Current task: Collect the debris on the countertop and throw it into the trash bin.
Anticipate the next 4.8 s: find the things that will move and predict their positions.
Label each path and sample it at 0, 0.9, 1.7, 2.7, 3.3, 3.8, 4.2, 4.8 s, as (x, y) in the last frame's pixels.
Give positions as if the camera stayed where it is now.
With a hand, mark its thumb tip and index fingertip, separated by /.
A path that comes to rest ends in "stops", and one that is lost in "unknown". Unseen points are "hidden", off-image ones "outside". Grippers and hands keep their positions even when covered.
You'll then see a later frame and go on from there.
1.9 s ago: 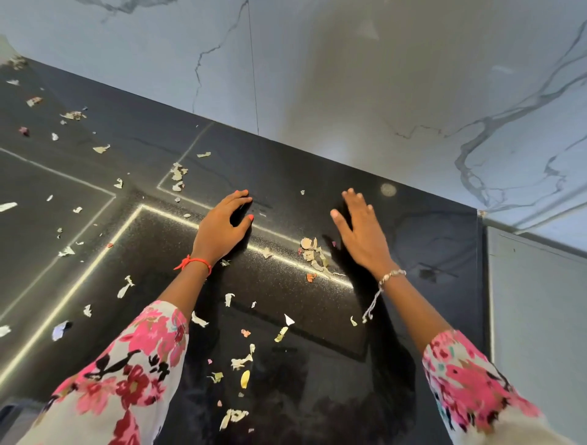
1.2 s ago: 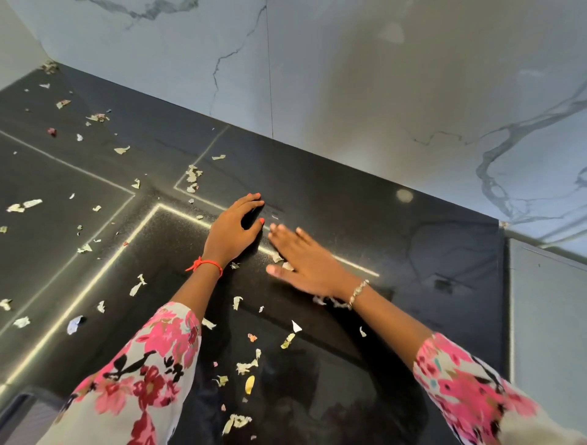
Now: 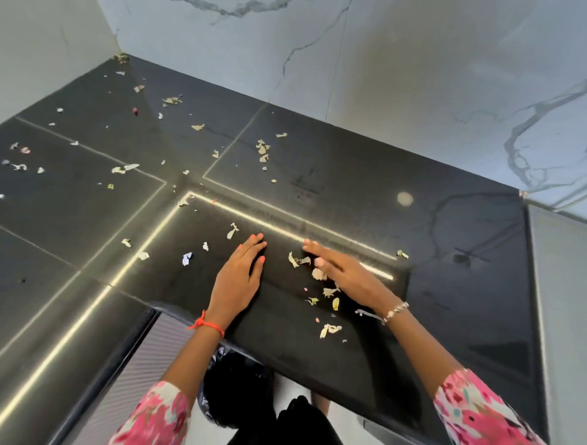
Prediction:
bunch of pale peel scraps: (320, 283) (322, 283) (251, 252) (251, 252) (219, 235) (224, 236) stops
left hand: (262, 257)/(265, 243) (261, 257)/(264, 240) (181, 259)/(186, 245) (179, 258)/(184, 243) (181, 259)/(181, 238) (90, 237)/(98, 217) (90, 238)/(98, 215) (110, 220)/(113, 205)
right hand: (315, 259)/(304, 244) (321, 304)/(363, 289) (306, 246)/(343, 238) (299, 289)/(331, 272) (205, 235)/(237, 211) (122, 290)/(126, 250) (99, 264)/(110, 232) (191, 195)/(200, 200)

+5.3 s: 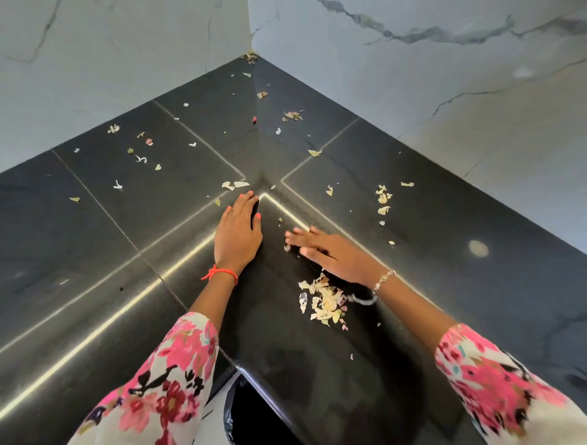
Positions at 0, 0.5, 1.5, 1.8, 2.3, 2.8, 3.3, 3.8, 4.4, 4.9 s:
bunch of pale peel scraps: (325, 300) (325, 300) (325, 300) (325, 300) (325, 300) (325, 300) (319, 303) (296, 278) (289, 280) (263, 311)
left hand: (256, 214)/(255, 196) (254, 211)/(254, 193) (264, 215)/(257, 192) (263, 215)/(257, 192) (262, 215)/(257, 192) (262, 213)/(256, 191) (260, 221)/(262, 208) (261, 255)/(269, 244) (235, 277)/(257, 264) (262, 290)/(277, 280)
right hand: (302, 247)/(287, 235) (285, 220)/(271, 204) (382, 190)/(395, 172) (355, 190)/(357, 170) (356, 201)/(366, 177) (321, 223)/(331, 195) (341, 279)/(329, 266) (284, 289)/(318, 260) (305, 287)/(296, 276) (274, 310)/(254, 295)

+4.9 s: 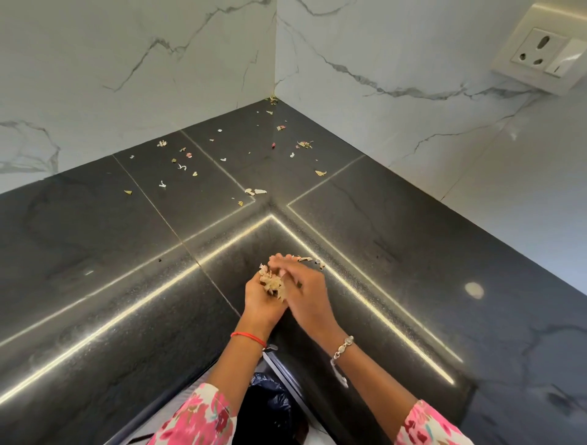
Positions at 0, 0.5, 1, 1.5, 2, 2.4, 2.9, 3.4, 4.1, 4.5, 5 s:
bunch of pale peel scraps: (273, 283) (259, 294) (256, 301) (259, 306) (270, 311) (268, 322) (243, 367) (251, 386) (262, 368) stops
left hand: (274, 267)/(287, 258) (255, 276)/(260, 274) (253, 282)/(255, 281) (256, 288)/(259, 287) (268, 290)/(276, 288) (270, 293)/(279, 294) (260, 338)/(256, 342) (256, 366)/(262, 370) (267, 345)/(283, 343) (264, 344)/(278, 342) (261, 349)/(281, 347)
right hand: (285, 272)/(270, 260) (272, 271)/(265, 252) (295, 310)/(312, 273) (319, 349)/(302, 321) (304, 297)/(303, 287) (273, 317)/(257, 300) (284, 315)/(298, 278) (260, 318)/(263, 283) (293, 332)/(298, 303) (264, 340)/(281, 299) (259, 368)/(290, 330)

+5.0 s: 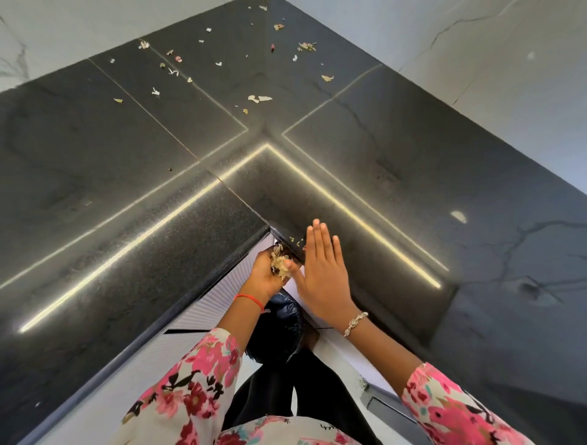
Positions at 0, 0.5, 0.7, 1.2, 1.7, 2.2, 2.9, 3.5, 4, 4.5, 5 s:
bunch of pale peel scraps: (280, 263) (277, 279) (273, 310) (267, 330) (271, 329) (271, 329) hidden hidden hidden hidden hidden
left hand: (280, 251)/(300, 246) (276, 266)/(291, 266) (272, 297)/(281, 296) (264, 322)/(269, 322) (266, 307)/(264, 310) (269, 315)/(276, 312) (227, 185)/(246, 184) (217, 87)/(225, 78) (229, 68)/(223, 60) (230, 69)/(225, 60) (234, 28)/(227, 19)
right hand: (287, 255)/(310, 227) (284, 286)/(284, 257) (306, 305)/(299, 291) (290, 324)/(285, 325) (282, 309)/(281, 314) (284, 307)/(289, 315) (291, 180)/(302, 198) (304, 82)/(302, 84) (263, 63)/(279, 51) (257, 48)/(264, 41) (259, 3)/outside

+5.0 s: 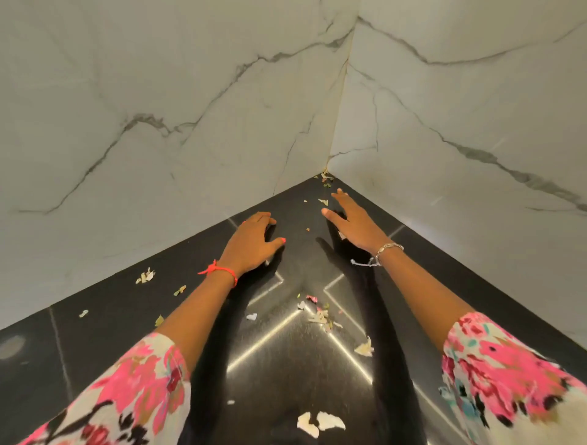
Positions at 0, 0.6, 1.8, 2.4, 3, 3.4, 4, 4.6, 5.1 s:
bunch of cream and pink peel scraps: (320, 316) (320, 316) (320, 316) (320, 316) (319, 315) (322, 360) (289, 398) (284, 415) (284, 415)
left hand: (284, 240)/(275, 223) (286, 239)/(277, 218) (279, 237)/(276, 218) (280, 238)/(276, 219) (269, 231)/(274, 213) (265, 278)/(268, 254) outside/(198, 393) outside/(190, 384) outside/(192, 388)
right hand: (323, 209)/(331, 190) (308, 181)/(314, 177) (303, 197)/(302, 182) (337, 226)/(339, 211) (283, 274)/(281, 242) (345, 324)/(321, 303) (291, 360)/(304, 309) (246, 302)/(249, 265) (233, 370)/(225, 325)

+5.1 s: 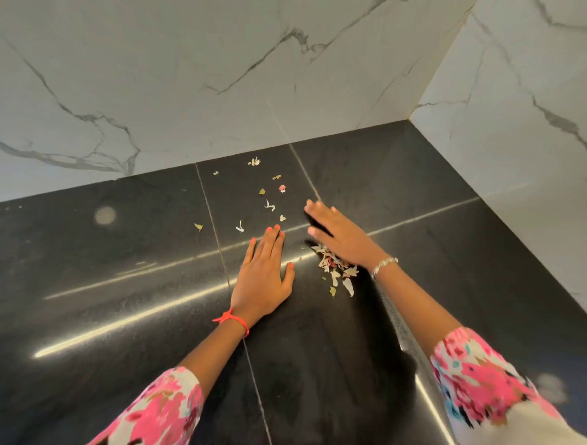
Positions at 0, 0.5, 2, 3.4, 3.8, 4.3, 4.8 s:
bunch of cream and pink peel scraps: (335, 266) (319, 261) (298, 264) (298, 264) (274, 260) (273, 265) (275, 289)
left hand: (293, 263)/(282, 231) (291, 259)/(281, 229) (206, 218)/(197, 199) (182, 230)/(192, 201) (182, 228)/(196, 204) (182, 229)/(197, 204) (223, 245)/(216, 220)
right hand: (309, 229)/(306, 204) (309, 274)/(334, 244) (264, 199)/(253, 188) (206, 250)/(196, 228) (261, 236)/(268, 208) (254, 283)/(259, 251) (266, 310)/(267, 275)

